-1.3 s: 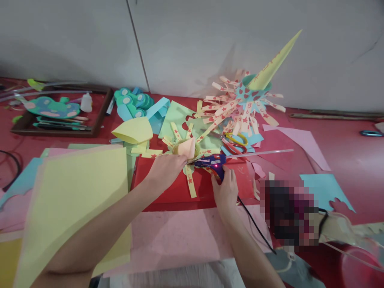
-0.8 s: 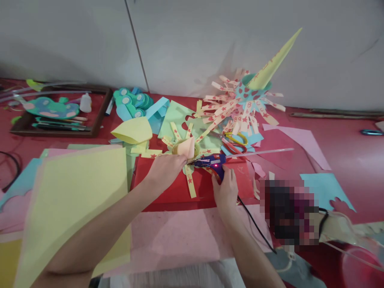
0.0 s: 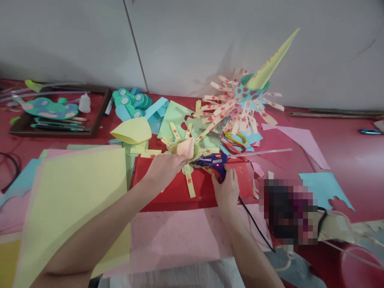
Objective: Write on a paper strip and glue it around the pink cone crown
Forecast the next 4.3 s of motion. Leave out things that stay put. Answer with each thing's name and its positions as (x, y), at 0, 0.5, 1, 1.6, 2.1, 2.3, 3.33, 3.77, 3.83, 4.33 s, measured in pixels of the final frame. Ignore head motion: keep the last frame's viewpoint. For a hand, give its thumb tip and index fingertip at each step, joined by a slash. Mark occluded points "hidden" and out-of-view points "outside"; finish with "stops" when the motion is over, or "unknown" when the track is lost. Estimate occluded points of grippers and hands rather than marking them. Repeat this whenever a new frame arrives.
blue hot glue gun: (216, 162) (218, 163) (224, 163) (224, 163) (224, 162) (224, 162) (223, 162) (237, 159) (244, 158) (260, 143)
right hand: (215, 172)/(221, 166) (216, 172)/(223, 167) (220, 171)/(228, 167) (220, 171)/(228, 167) (219, 171)/(228, 167) (219, 171)/(228, 167) (219, 170)/(228, 167) (229, 167)/(240, 163) (235, 165)/(246, 162) (253, 148)/(260, 151)

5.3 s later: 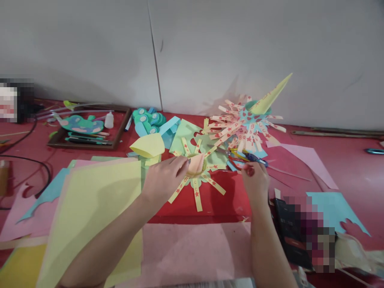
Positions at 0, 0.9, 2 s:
long yellow strip with red writing: (220, 142) (220, 143) (202, 147)
red marker pen: (240, 166) (226, 183) (228, 162)
left hand: (184, 162)/(183, 165) (204, 165)/(205, 160) (187, 158)/(195, 146)
right hand: (243, 168)/(242, 166) (220, 175)/(216, 169) (212, 147)/(208, 146)

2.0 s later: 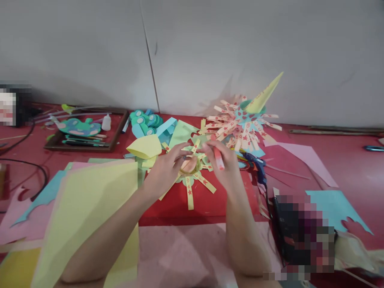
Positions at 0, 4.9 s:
red marker pen: (218, 158) (230, 154)
right hand: (206, 146)/(202, 145) (215, 141)/(211, 136)

